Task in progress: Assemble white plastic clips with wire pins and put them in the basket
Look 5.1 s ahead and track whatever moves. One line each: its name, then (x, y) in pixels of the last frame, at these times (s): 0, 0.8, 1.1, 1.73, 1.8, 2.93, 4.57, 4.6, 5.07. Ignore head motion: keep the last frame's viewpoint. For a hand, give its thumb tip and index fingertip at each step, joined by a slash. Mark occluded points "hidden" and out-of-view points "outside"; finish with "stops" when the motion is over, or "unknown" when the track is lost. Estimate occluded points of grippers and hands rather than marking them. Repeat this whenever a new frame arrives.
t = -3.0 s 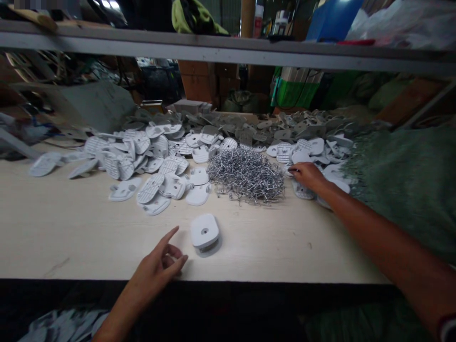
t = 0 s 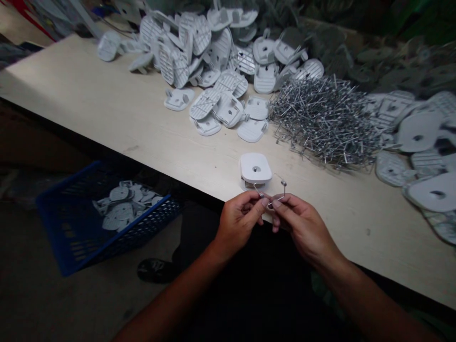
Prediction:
white plastic clip: (255, 170) (255, 170) (255, 170) (255, 170) (255, 170) (264, 175) hidden hidden hidden
bent wire spring pin: (271, 198) (257, 199) (257, 200) (259, 196) (259, 197) hidden hidden hidden hidden
left hand: (272, 200)/(271, 201) (254, 200)/(252, 207) (251, 197)/(245, 188) (254, 195)/(250, 186) (253, 195)/(247, 180) (252, 183)/(261, 175) (154, 230)/(156, 231) stops
right hand: (272, 202)/(271, 206) (264, 198)/(263, 196) (264, 198)/(265, 198) (268, 192)/(277, 191) (267, 193)/(277, 193) (275, 184)/(276, 175) unknown

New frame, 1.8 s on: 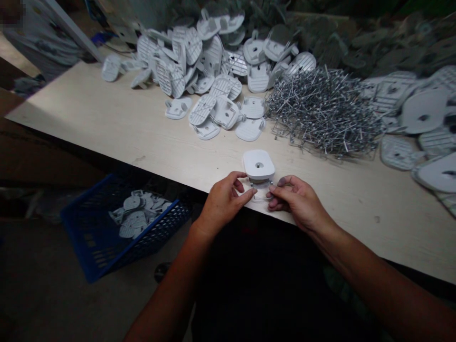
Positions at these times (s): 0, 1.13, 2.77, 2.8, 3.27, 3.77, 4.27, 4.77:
ribbed white plastic clip half: (249, 130) (249, 130) (249, 130) (249, 130) (249, 130) (244, 140) (245, 159) (233, 188)
left hand: (255, 192)/(248, 178) (254, 180)/(262, 172) (166, 234)/(168, 235) (165, 234)/(167, 235) (167, 235)/(169, 236) (161, 211)/(161, 206) (222, 210)/(229, 207) (219, 171)/(235, 167)
right hand: (268, 188)/(278, 188) (276, 180)/(276, 170) unknown

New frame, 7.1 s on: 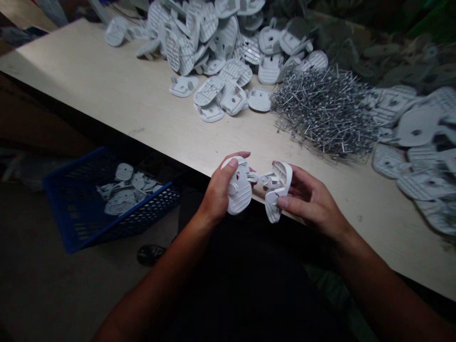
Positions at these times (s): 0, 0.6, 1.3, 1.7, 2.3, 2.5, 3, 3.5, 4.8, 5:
ribbed white plastic clip half: (238, 185) (240, 180) (240, 185) (238, 188) (237, 185) (237, 176) (244, 156) (236, 166) (250, 161) (250, 161)
smooth white plastic clip half: (278, 188) (270, 185) (269, 189) (266, 193) (259, 185) (260, 176) (266, 160) (244, 156) (254, 145) (254, 145)
tangled heap of wire pins: (326, 112) (326, 112) (326, 112) (326, 112) (326, 112) (326, 112) (326, 112) (326, 112) (321, 113) (313, 109)
left hand: (235, 158)/(248, 154) (244, 165)/(253, 152) (230, 157)/(255, 153) (223, 165)/(247, 159) (238, 169)/(246, 159) (237, 161)/(246, 148) (257, 155)/(248, 141) (234, 163)/(236, 138) (217, 137)/(210, 132) (212, 137)/(210, 135)
right hand: (273, 203)/(271, 167) (259, 212)/(277, 165) (253, 218)/(278, 162) (249, 220)/(272, 163) (246, 213)/(258, 157) (248, 207)/(261, 146) (282, 174)/(277, 142) (367, 158)/(363, 155) (348, 133)/(363, 115) (325, 133)/(343, 110)

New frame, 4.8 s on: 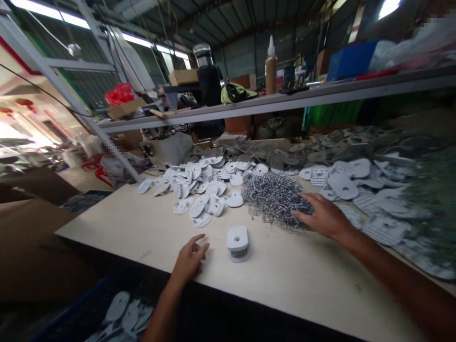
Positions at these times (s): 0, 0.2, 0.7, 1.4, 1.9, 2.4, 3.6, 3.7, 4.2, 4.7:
bent wire spring pin: hidden hidden hidden hidden (230, 220) (230, 220) (230, 212) (230, 212) (224, 221) (209, 238)
tangled heap of wire pins: (276, 199) (271, 195) (278, 197) (279, 192) (278, 196) (272, 197) (267, 193) (267, 193) (268, 194) (274, 193)
left hand: (208, 243)/(205, 236) (204, 244)/(205, 239) (204, 249)/(207, 244) (203, 251)/(207, 243) (203, 248)/(208, 244) (208, 241)/(212, 236) (228, 215)/(230, 214) (228, 215)/(230, 214) (220, 223)/(219, 226) (206, 242)/(200, 244)
right hand: (294, 210)/(297, 195) (285, 211)/(287, 194) (299, 208)/(292, 193) (293, 185)/(291, 177) (290, 192)/(291, 184) (283, 194)/(287, 186) (277, 195)/(278, 189) (276, 194)/(278, 189) (281, 194)/(280, 188) (289, 192)/(286, 186)

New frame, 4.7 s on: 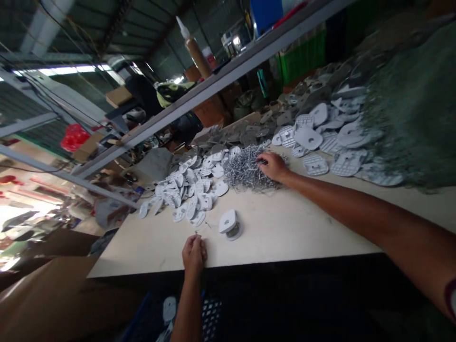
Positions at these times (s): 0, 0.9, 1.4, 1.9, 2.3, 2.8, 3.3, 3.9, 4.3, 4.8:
bent wire spring pin: (203, 231) (199, 234) (217, 244) (265, 275) (245, 286) (236, 254) (232, 247) (232, 245) (232, 244) (230, 239)
left hand: (202, 235)/(199, 238) (193, 234)/(193, 242) (207, 253)/(207, 253) (245, 271)/(257, 268) (244, 269)/(251, 270) (228, 259)/(237, 261) (229, 248)/(232, 252) (228, 244)/(233, 248) (228, 243)/(232, 248) (226, 236)/(221, 230)
right hand: (258, 164)/(254, 160) (287, 197)/(279, 189) unknown

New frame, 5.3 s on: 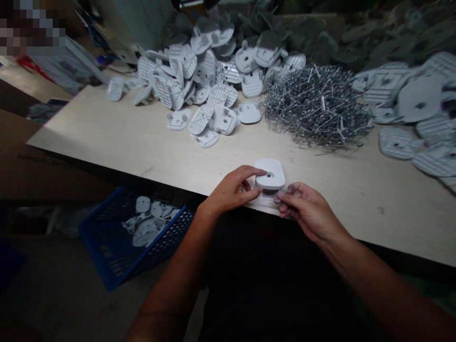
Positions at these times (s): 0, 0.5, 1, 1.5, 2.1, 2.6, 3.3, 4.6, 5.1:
ribbed white plastic clip half: (268, 189) (271, 192) (270, 192) (269, 191) (273, 189) (265, 176) (254, 185) hidden hidden
smooth white plastic clip half: (269, 174) (272, 177) (271, 177) (271, 176) (276, 171) (269, 160) (257, 171) hidden hidden
ribbed white plastic clip half: (201, 119) (201, 119) (201, 119) (201, 119) (201, 119) (201, 119) (201, 119) (201, 119) (190, 107)
left hand: (260, 189)/(268, 174) (259, 191)/(268, 178) (263, 187)/(267, 178) (258, 187)/(264, 175) (257, 167)/(252, 164) (270, 171)/(264, 164) (256, 185)/(249, 173) (195, 139)/(180, 126) (203, 115)/(187, 100)
right hand: (277, 194)/(287, 193) (286, 193)/(292, 185) (285, 186)/(280, 176) (285, 186)/(279, 174) (288, 180)/(286, 170) (296, 166)/(284, 159) (269, 191)/(265, 175) (290, 169)/(282, 168) (290, 170)/(281, 169)

